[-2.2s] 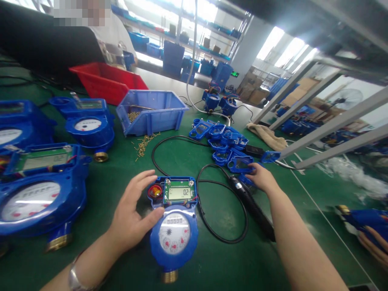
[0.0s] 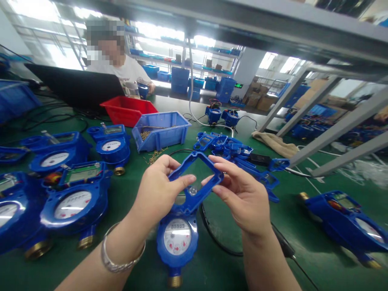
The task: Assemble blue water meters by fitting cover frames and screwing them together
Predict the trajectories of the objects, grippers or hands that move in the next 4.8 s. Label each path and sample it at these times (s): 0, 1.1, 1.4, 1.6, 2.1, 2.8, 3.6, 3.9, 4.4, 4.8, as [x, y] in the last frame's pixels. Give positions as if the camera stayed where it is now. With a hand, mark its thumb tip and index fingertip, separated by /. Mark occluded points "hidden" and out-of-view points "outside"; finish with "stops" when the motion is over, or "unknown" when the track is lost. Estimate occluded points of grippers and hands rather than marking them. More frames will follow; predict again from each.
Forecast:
blue water meter: [178, 233] [178, 233] [178, 233] [178, 233] [178, 233] [178, 233] [173, 222] stops
blue cover frame: [194, 182] [214, 211] [217, 211] [219, 210] [216, 203] [201, 175] [196, 173] stops
left hand: [195, 174]/[182, 173] [212, 179]/[215, 178] [221, 232]/[211, 180] [230, 281]/[219, 208] [221, 243]/[223, 241] [158, 183]/[160, 177] [158, 199]/[164, 200] [157, 204]/[163, 203] [164, 200]/[164, 202] [160, 201]/[162, 209]
right hand: [212, 185]/[214, 168] [223, 180]/[217, 173] [227, 175]/[221, 170] [227, 174]/[224, 173] [227, 172]/[223, 172] [189, 192]/[212, 153] [198, 171]/[197, 160] stops

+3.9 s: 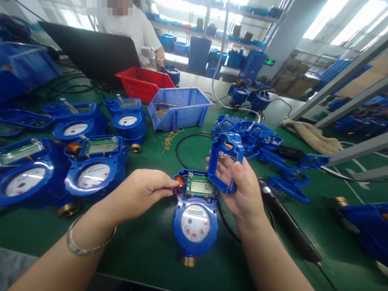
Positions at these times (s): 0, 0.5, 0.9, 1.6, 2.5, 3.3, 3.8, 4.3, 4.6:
left hand: [176, 190]/[183, 189] [185, 187]/[184, 188] [180, 187]/[181, 194] [180, 195]/[185, 195] [178, 189]/[176, 199] [177, 187]/[177, 180] [181, 182]/[177, 194] [179, 187]/[176, 193] [182, 188]/[180, 191]

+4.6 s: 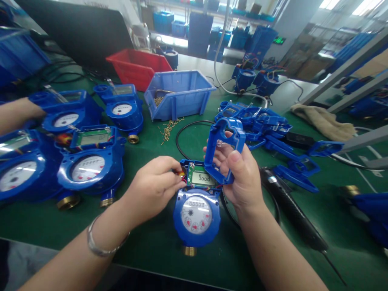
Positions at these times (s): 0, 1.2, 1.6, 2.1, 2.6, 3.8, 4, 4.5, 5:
blue cover frame: [224, 150] [240, 139] [216, 160] [200, 173] [200, 175] stops
left hand: [182, 180]/[180, 183] [182, 182]/[179, 190] [186, 184]/[186, 171] [186, 181]/[188, 179] [179, 185]/[187, 183] [178, 182]/[180, 158] [193, 189]/[187, 161] [197, 199]/[188, 162] [194, 192]/[186, 161]
right hand: [230, 150]/[224, 133] [238, 146]/[238, 122] [211, 179]/[217, 143] [203, 187]/[197, 157] [202, 188]/[195, 159] [205, 188]/[195, 161] [206, 189]/[197, 163] [205, 190]/[198, 164] [203, 192]/[197, 167]

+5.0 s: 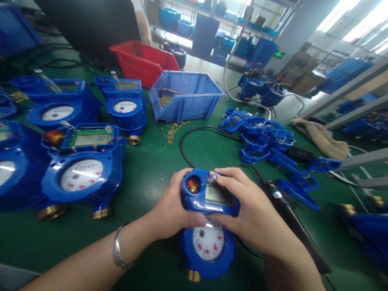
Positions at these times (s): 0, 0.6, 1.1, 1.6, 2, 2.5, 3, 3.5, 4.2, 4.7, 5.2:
blue water meter: [208, 228] [209, 224] [209, 223] [214, 233] [216, 216] [204, 211] [208, 217] [196, 209] [188, 203] [185, 197] [185, 197]
blue cover frame: [210, 192] [210, 191] [210, 191] [219, 205] [215, 252] [202, 252] hidden hidden hidden hidden hidden
left hand: [207, 212]/[194, 171] [209, 197]/[196, 175] [206, 195]/[196, 176] [221, 228]/[207, 174] [188, 213]/[203, 193] [188, 191]/[198, 201] [201, 214]/[205, 208] [194, 210]/[203, 203] [183, 190]/[192, 197] [179, 192]/[186, 200] [179, 190]/[188, 200]
right hand: [213, 210]/[208, 181] [220, 167]/[211, 171] [218, 168]/[211, 177] [250, 178]/[225, 174] [237, 228]/[238, 195] [224, 234]/[222, 221] [247, 238]/[224, 227] [215, 226]/[204, 214] [194, 196]/[182, 185] [170, 148]/[162, 127] [171, 129]/[172, 126]

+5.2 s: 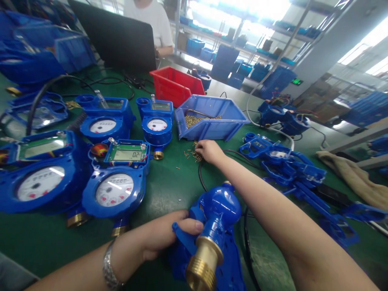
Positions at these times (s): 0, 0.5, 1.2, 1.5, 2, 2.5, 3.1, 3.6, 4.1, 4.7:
handful of small brass screws: [198, 152] [247, 185] [239, 230] [253, 233] [248, 236] [247, 240] [255, 241] [252, 244] [242, 278] [272, 278]
left hand: [207, 227]/[211, 237] [206, 224]/[212, 228] [204, 225]/[212, 231] [202, 223]/[210, 230] [205, 230]/[210, 234] [209, 234]/[208, 231] [212, 235]/[208, 233] [214, 238]/[211, 236] [209, 233]/[211, 237] [209, 237]/[210, 240]
right hand: [192, 149]/[193, 146] [247, 171]/[247, 174] [232, 237]/[235, 225] [245, 235]/[244, 219] [248, 231]/[246, 218] [249, 242]/[245, 223] [256, 238]/[253, 231] [254, 235]/[252, 237] [245, 279]/[239, 279] [270, 270]/[264, 250]

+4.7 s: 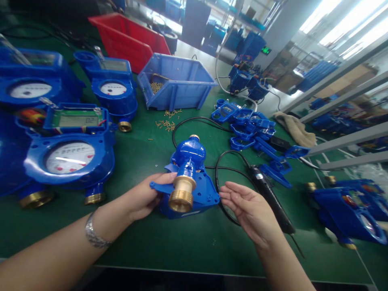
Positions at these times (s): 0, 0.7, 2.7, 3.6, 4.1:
blue water meter: [189, 179] [187, 178] [191, 181] [195, 184] [196, 184]
black electric screwdriver: [272, 198] [272, 198] hidden [265, 129] [271, 135]
handful of small brass screws: [231, 196] [191, 212] hidden hidden hidden
left hand: [182, 180]/[184, 182] [183, 178]/[186, 184] [185, 180]/[191, 182] [192, 179]/[193, 177] [193, 180]/[196, 178]
right hand: [229, 190]/[227, 181] [186, 208]/[179, 208] unknown

